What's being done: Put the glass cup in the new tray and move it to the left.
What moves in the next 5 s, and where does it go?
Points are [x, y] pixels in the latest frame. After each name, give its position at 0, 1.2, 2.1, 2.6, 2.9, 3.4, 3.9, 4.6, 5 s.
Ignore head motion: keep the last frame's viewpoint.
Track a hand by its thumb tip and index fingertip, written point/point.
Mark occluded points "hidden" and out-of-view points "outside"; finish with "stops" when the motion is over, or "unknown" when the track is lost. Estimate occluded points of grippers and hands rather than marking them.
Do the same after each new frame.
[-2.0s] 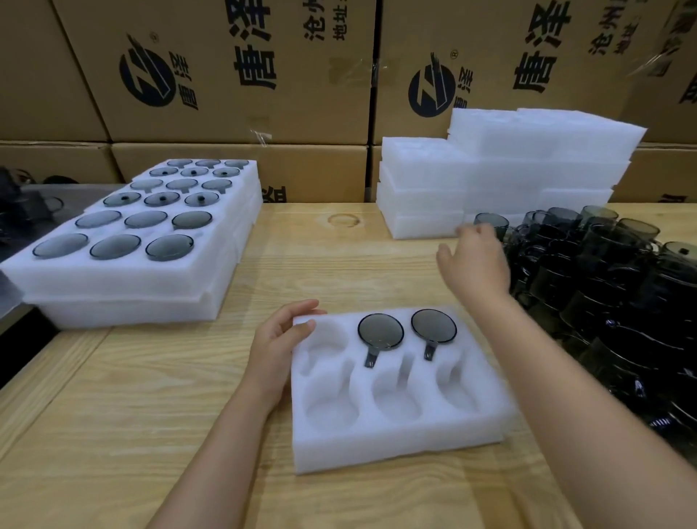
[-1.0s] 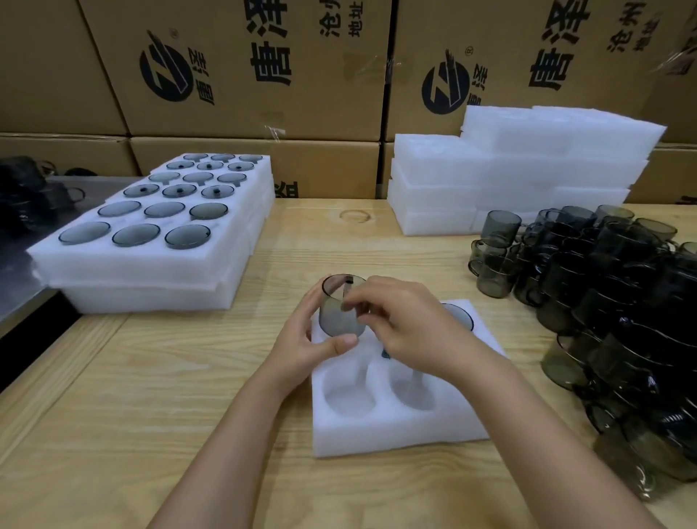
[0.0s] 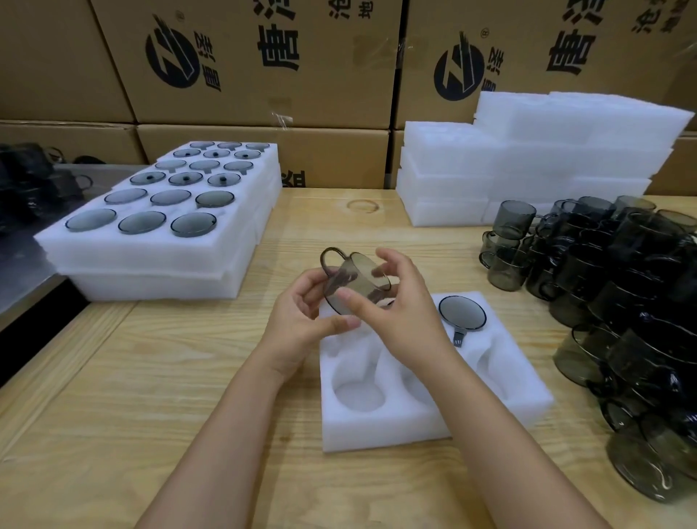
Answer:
white foam tray: [425, 374] [425, 374] [441, 369] [398, 353] [395, 347] [403, 350] stops
smoky glass cup: [357, 284] [354, 313] [352, 323] [336, 297] stops
smoky glass cup: [507, 269] [507, 269] [507, 269] [507, 269] [505, 261] [491, 277] [452, 263] [448, 310] [460, 326]
left hand: [358, 328]/[344, 275] [336, 350]/[342, 289] [347, 309]/[348, 274] [322, 295]/[324, 270] [315, 290]/[315, 269] [303, 285]/[311, 265] [445, 324]/[425, 226] [448, 343]/[457, 303] [442, 327]/[449, 299]
right hand: [337, 292]/[371, 244] [338, 300]/[324, 280] [320, 332]/[339, 283] [428, 294]/[449, 280] [496, 259]/[513, 245] [499, 280]/[486, 280] [441, 264]/[442, 260] [438, 330]/[432, 291] [455, 352]/[466, 327]

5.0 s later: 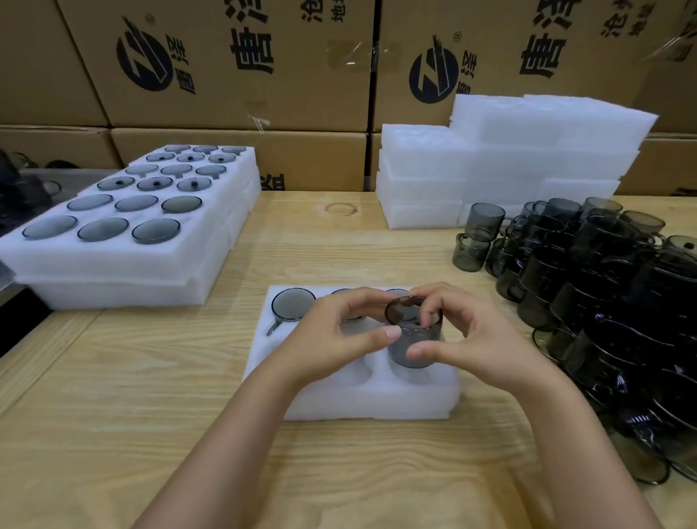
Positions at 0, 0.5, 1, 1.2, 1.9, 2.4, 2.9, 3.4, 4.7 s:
smoky glass cup: [414, 330] [421, 347] [419, 347] [419, 347] [421, 351] [416, 353] [411, 355] [405, 357] [405, 357]
smoky glass cup: hidden hidden hidden hidden hidden [675, 417] [675, 417] [668, 393] [349, 307]
left hand: [398, 332]/[406, 304] [404, 359]/[409, 324] [409, 357]/[413, 316] [408, 358]/[412, 317] [415, 364]/[410, 331] [432, 332]/[445, 283] [446, 358]/[440, 317] [434, 378]/[426, 353] [366, 336]/[348, 268]
right hand: [408, 357]/[421, 331] [403, 385]/[398, 321] [406, 398]/[402, 307] [415, 384]/[412, 310] [408, 376]/[408, 321] [374, 346]/[375, 290] [378, 356]/[382, 293] [583, 379]/[627, 380] [359, 319]/[362, 284]

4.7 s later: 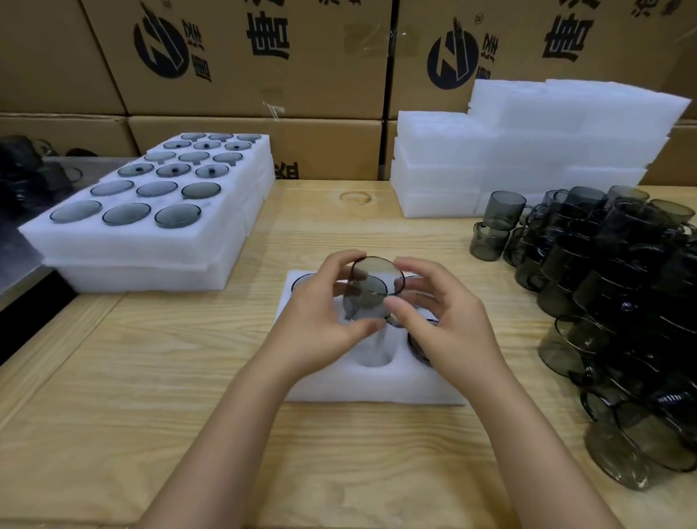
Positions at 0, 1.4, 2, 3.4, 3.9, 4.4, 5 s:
smoky glass cup: [372, 291] [375, 326] [378, 332] [356, 341] stops
smoky glass cup: hidden hidden hidden hidden [686, 405] [619, 369] [326, 286]
left hand: [387, 321]/[370, 253] [383, 367]/[381, 303] [404, 301]/[397, 262] [222, 252]/[240, 244] [244, 279]/[252, 270] [249, 280]/[255, 270] [331, 317]/[331, 256]
right hand: [382, 304]/[386, 268] [360, 357]/[369, 294] [349, 363]/[360, 312] [626, 409]/[659, 409] [607, 401]/[650, 350] [565, 366]/[589, 351] [288, 299]/[318, 279]

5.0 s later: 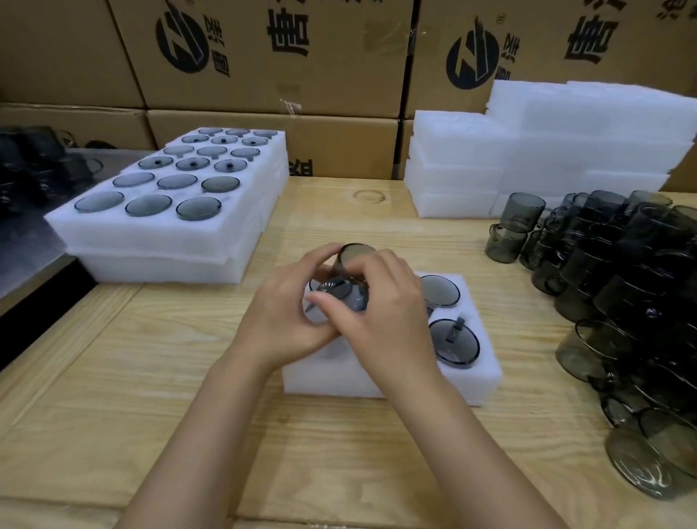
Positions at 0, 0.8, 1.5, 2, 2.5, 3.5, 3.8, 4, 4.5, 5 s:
white foam tray: [392, 340] [392, 340] [392, 340] [392, 340] [392, 340] [392, 340] [392, 340] [382, 326] [365, 249] [332, 171]
smoky glass cup: [346, 281] [327, 288] [326, 304] [329, 321] [328, 327] [312, 343] [297, 168] stops
left hand: [351, 313]/[352, 252] [305, 278]/[309, 254] [315, 296]/[348, 255] [316, 303]/[353, 268] [332, 307]/[353, 263] [335, 288]/[346, 262] [362, 313]/[357, 283] [425, 354]/[420, 308] [385, 286]/[384, 270] [332, 217]/[345, 192]
right hand: [310, 293]/[340, 275] [336, 307]/[343, 256] [300, 333]/[319, 267] [300, 350]/[322, 285] [313, 339]/[331, 295] [311, 304]/[317, 257] [395, 306]/[407, 268] [427, 284]/[419, 272] [469, 285]/[454, 277] [425, 299]/[423, 296]

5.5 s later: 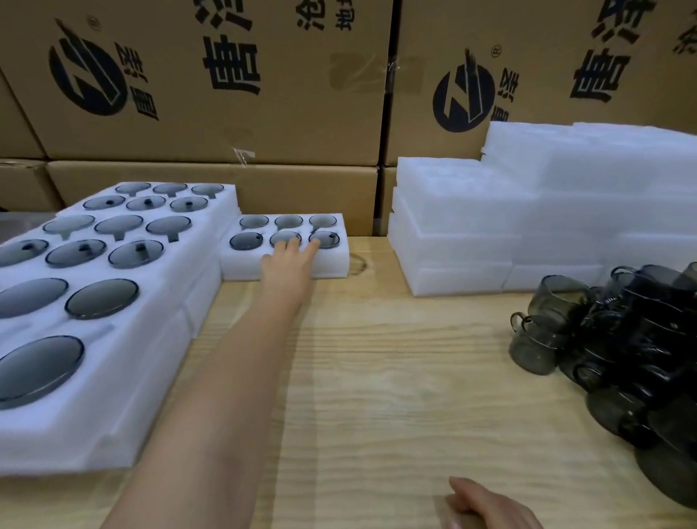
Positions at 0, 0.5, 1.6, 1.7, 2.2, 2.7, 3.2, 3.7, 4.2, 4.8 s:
white foam tray: [285, 245] [285, 296] stops
white foam tray: [450, 178] [450, 178] [374, 209] [338, 270] outside outside outside outside outside outside
smoky glass cup: outside outside outside outside outside outside outside outside [614, 501] [543, 480]
left hand: [293, 271]/[308, 239] [318, 249]/[320, 219] [483, 283]/[468, 249] [492, 365]/[468, 327] outside [218, 491]/[227, 439] [269, 495]/[297, 449] outside/[315, 466] [254, 469]/[274, 433] outside/[578, 478]
right hand: [432, 482]/[432, 446] [447, 507]/[439, 483] [465, 489]/[458, 457] [518, 475]/[502, 439] [492, 518]/[475, 457] outside/[493, 518] outside outside outside [572, 520]/[637, 469]

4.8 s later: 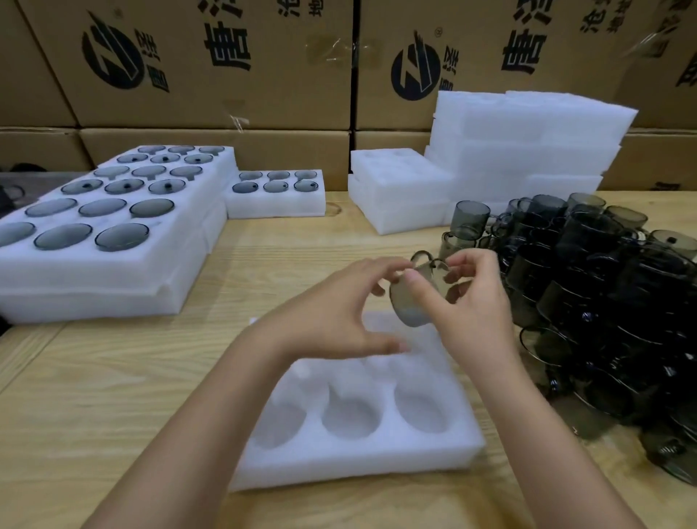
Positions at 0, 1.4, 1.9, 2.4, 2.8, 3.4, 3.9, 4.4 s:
smoky glass cup: [420, 292] [421, 319] [413, 328] [401, 328] [404, 339] stops
smoky glass cup: [588, 409] [588, 409] [588, 409] [588, 409] [588, 409] [567, 423] [355, 296] [329, 281]
left hand: [411, 346]/[417, 261] [402, 326]/[414, 278] [402, 333]/[406, 298] [387, 329]/[402, 305] [402, 336]/[401, 299] [400, 334]/[401, 299] [323, 252]/[358, 266] [337, 270]/[346, 241]
right hand: [407, 273]/[447, 257] [419, 320]/[423, 281] [405, 348]/[411, 304] [382, 330]/[394, 288] [562, 355]/[584, 357] [550, 415]/[572, 422] [370, 297]/[380, 295] [361, 265]/[348, 254]

